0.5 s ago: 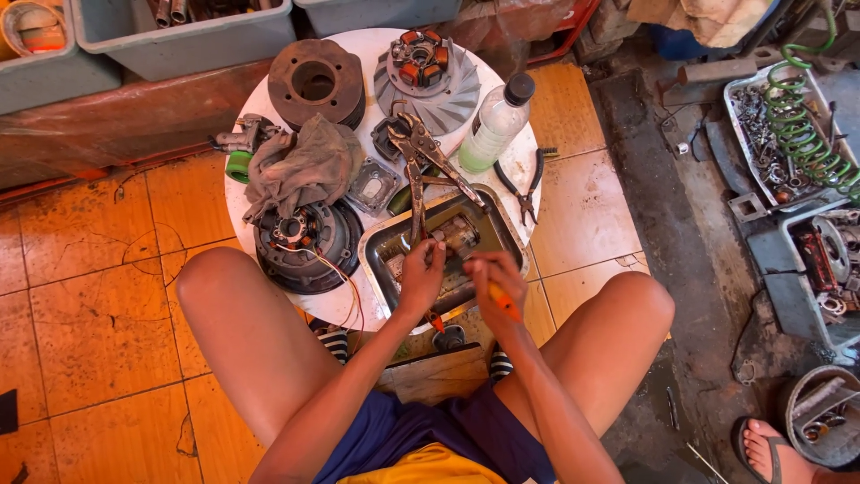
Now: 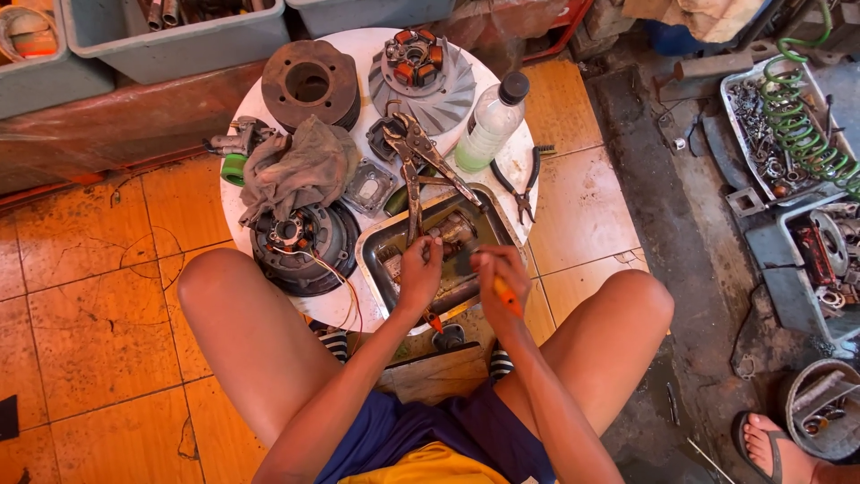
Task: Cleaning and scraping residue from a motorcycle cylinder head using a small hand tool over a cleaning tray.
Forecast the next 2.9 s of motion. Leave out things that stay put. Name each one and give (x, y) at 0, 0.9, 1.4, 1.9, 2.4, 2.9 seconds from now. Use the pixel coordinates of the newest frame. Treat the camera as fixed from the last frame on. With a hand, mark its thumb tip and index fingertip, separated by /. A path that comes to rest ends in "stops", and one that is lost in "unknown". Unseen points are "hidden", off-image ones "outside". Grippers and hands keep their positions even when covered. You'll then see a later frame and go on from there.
left hand: (432, 238)/(444, 245) (451, 253)/(447, 248) stops
right hand: (483, 254)/(469, 260) (504, 250)/(482, 260) (501, 251)/(481, 260) (484, 251)/(466, 259) (476, 254)/(459, 258) (474, 262)/(462, 266)

